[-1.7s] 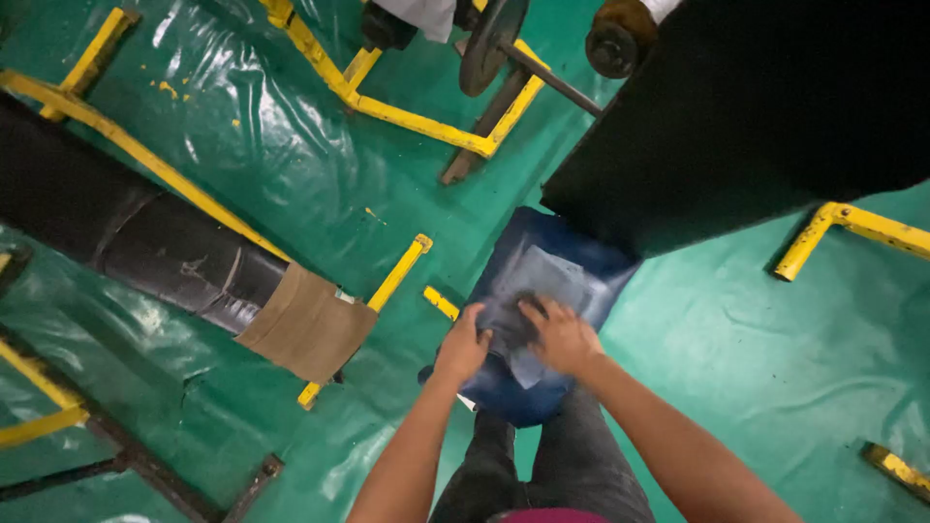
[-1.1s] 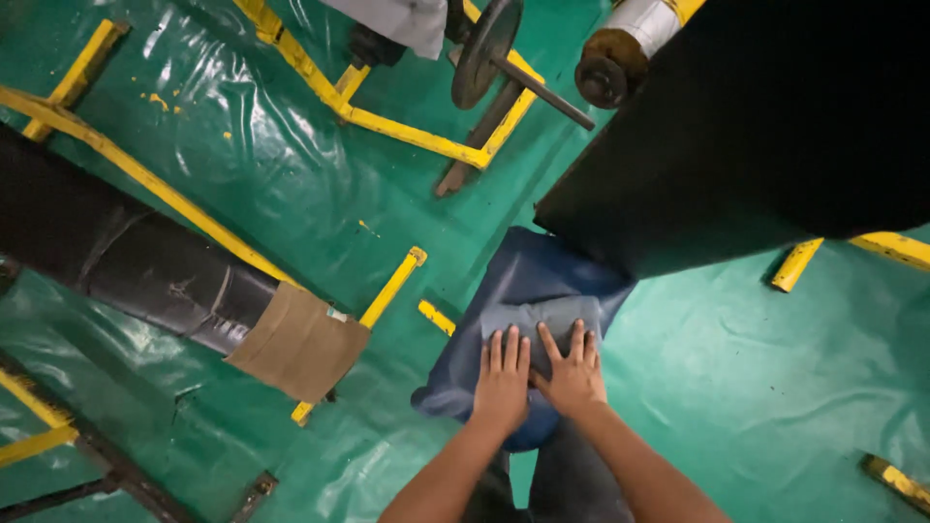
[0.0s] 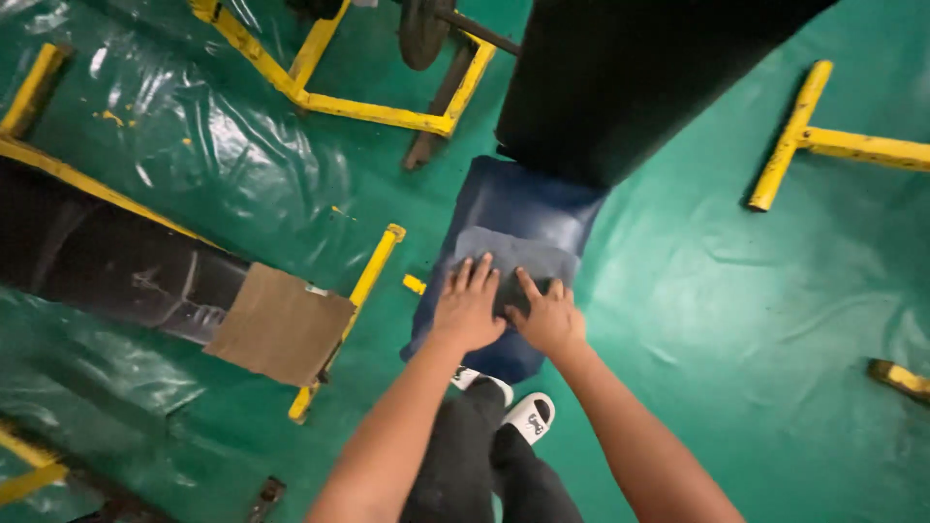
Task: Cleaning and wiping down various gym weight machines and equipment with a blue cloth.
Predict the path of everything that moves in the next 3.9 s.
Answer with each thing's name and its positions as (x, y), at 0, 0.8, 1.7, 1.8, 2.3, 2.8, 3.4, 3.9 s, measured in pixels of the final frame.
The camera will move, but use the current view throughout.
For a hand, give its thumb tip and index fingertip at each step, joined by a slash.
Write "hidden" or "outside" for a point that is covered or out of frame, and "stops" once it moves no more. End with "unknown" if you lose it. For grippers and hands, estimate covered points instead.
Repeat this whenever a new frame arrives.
blue-gray cleaning cloth: (513, 270) (538, 194) (546, 189) (540, 195) (507, 268) (496, 327) (526, 221) (543, 176)
left hand: (500, 318)/(494, 266) (529, 215)/(531, 180) (539, 204)/(539, 171) (534, 212)/(533, 178) (500, 293)/(496, 253) (483, 354)/(481, 319) (518, 241)/(513, 203) (537, 190)/(534, 160)
right hand: (507, 315)/(520, 268) (537, 209)/(550, 186) (546, 200)/(559, 180) (540, 209)/(553, 188) (505, 287)/(520, 259) (490, 356)/(510, 328) (524, 241)/(542, 211) (543, 189)/(556, 167)

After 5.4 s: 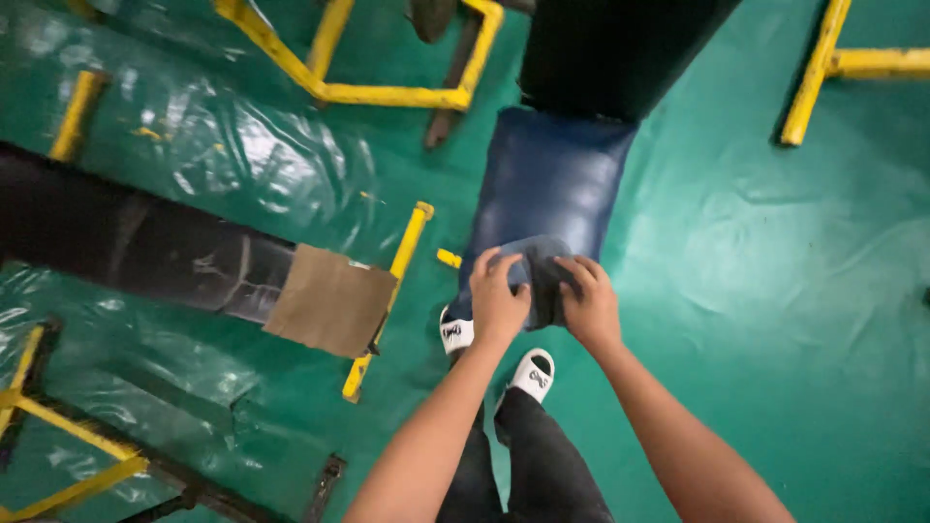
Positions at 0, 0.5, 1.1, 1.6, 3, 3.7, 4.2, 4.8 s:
blue-gray cleaning cloth: (538, 276) (459, 381) outside outside (637, 322) (623, 241) (700, 145) (699, 153)
left hand: (522, 289)/(517, 260) (433, 385)/(426, 354) outside outside (646, 318)/(655, 288) (592, 210)/(636, 187) (711, 154)/(720, 133) (624, 132)/(610, 110)
right hand: (565, 285)/(561, 259) (503, 391)/(506, 339) outside/(369, 501) outside (676, 319)/(697, 262) (651, 238)/(670, 178) (724, 188)/(752, 74) (784, 111)/(789, 104)

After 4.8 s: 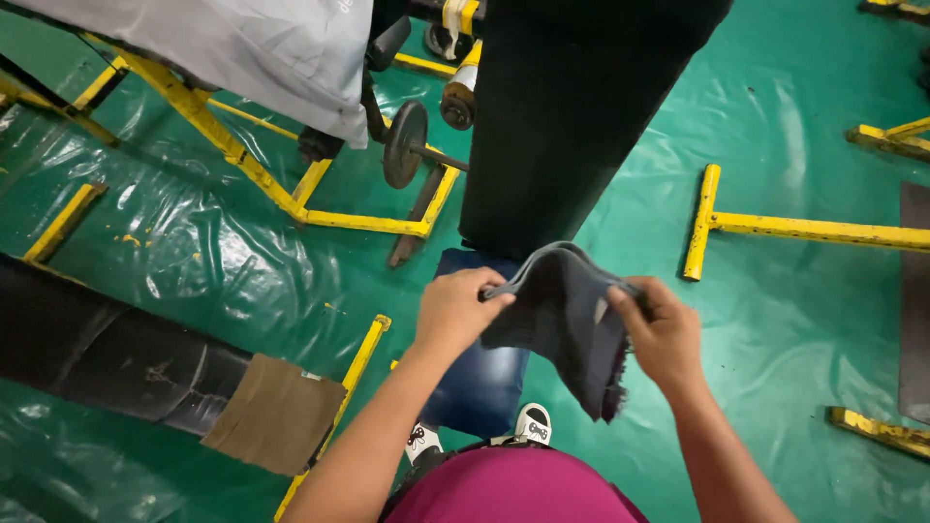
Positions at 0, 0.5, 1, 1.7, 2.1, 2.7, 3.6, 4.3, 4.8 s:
blue-gray cleaning cloth: (564, 317) (553, 315) (582, 345) (594, 325) (586, 331) (519, 326) (539, 327) (533, 345) (419, 380)
left hand: (511, 300)/(502, 283) (524, 319)/(517, 263) (549, 340)/(547, 298) (548, 320)/(532, 280) (538, 307)/(528, 301) (507, 283)/(502, 263) (518, 327)/(499, 293) (498, 405)/(487, 380) (370, 406)/(376, 380)
right hand: (614, 293)/(620, 287) (578, 331)/(575, 318) (593, 318)/(597, 298) (614, 305)/(611, 292) (620, 311)/(623, 294) (551, 348)/(553, 324) (570, 331)/(566, 301) (561, 328)/(563, 329) (460, 342)/(457, 329)

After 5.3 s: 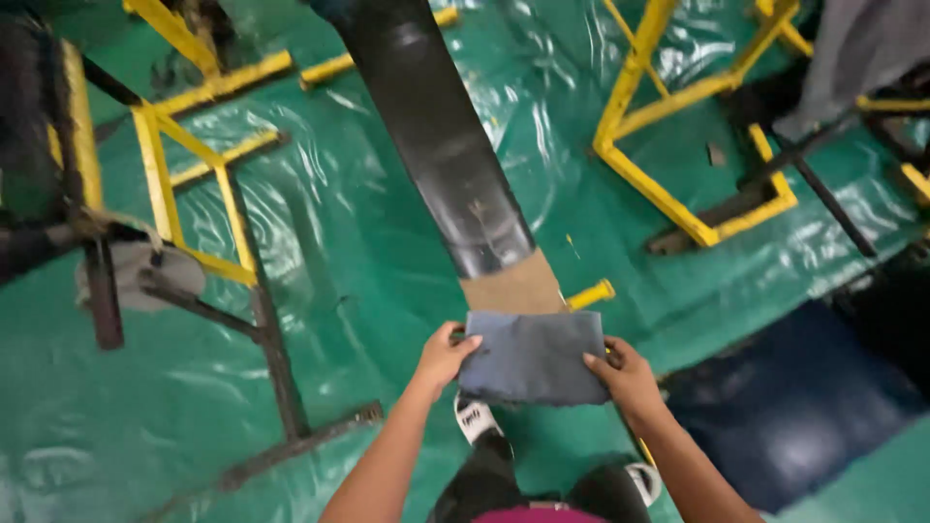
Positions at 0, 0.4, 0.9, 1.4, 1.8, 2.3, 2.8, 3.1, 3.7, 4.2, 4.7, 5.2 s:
blue-gray cleaning cloth: (533, 357) (520, 291) (398, 38) (403, 70) outside outside outside outside outside outside outside outside
left hand: (479, 339)/(470, 329) (474, 293)/(459, 253) (396, 85)/(347, 39) (395, 98)/(403, 65) outside outside outside outside outside outside outside outside
right hand: (588, 356)/(591, 340) (569, 286)/(575, 272) (486, 70)/(503, 36) (392, 84)/(410, 63) outside outside outside outside outside outside outside outside

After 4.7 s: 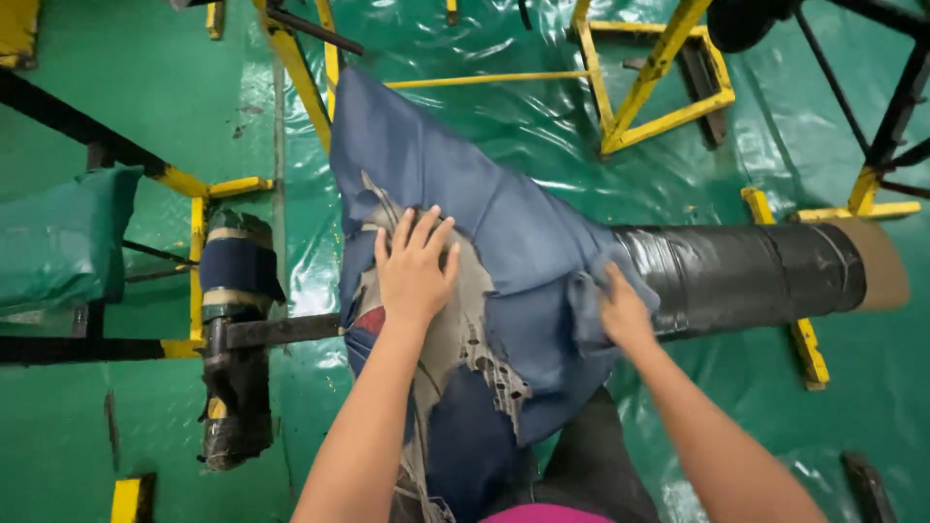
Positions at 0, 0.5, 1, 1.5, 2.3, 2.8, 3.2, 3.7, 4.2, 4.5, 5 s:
blue-gray cleaning cloth: (607, 299) (637, 306) (713, 277) (806, 276) (836, 264) (794, 267) (815, 271) (604, 225) (487, 287) (489, 318) (534, 292)
left hand: (455, 252)/(450, 223) (539, 276)/(534, 236) (696, 305)/(693, 271) (780, 279)/(772, 245) (782, 267)/(792, 241) (775, 272)/(782, 246) (782, 266)/(778, 235) (552, 268)/(538, 240) (460, 324)/(424, 296) (446, 339)/(401, 315) (517, 328)/(483, 273)
right hand: (602, 293)/(611, 264) (634, 312)/(626, 277) (695, 305)/(704, 269) (780, 282)/(801, 265) (806, 271)/(818, 255) (784, 284)/(783, 263) (801, 271)/(800, 258) (596, 234)/(585, 222) (494, 312)/(466, 298) (499, 370)/(476, 349) (562, 317)/(541, 306)

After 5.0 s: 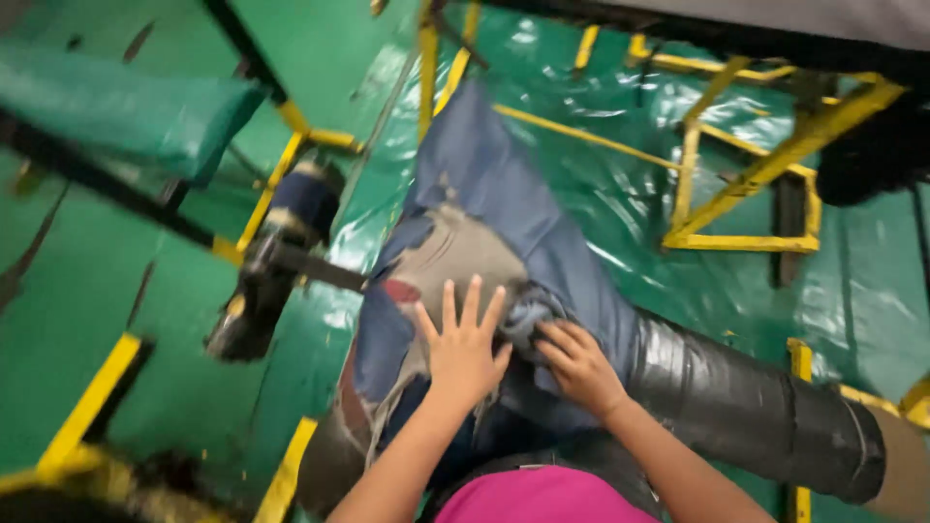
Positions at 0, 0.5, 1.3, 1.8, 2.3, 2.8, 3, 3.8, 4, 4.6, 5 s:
blue-gray cleaning cloth: (538, 328) (592, 320) outside outside outside outside outside outside outside outside outside
left hand: (507, 350)/(499, 288) (585, 346)/(581, 284) (929, 450)/outside outside outside outside outside outside outside outside outside
right hand: (553, 362)/(538, 343) (600, 360)/(587, 330) outside outside outside outside outside outside outside outside outside

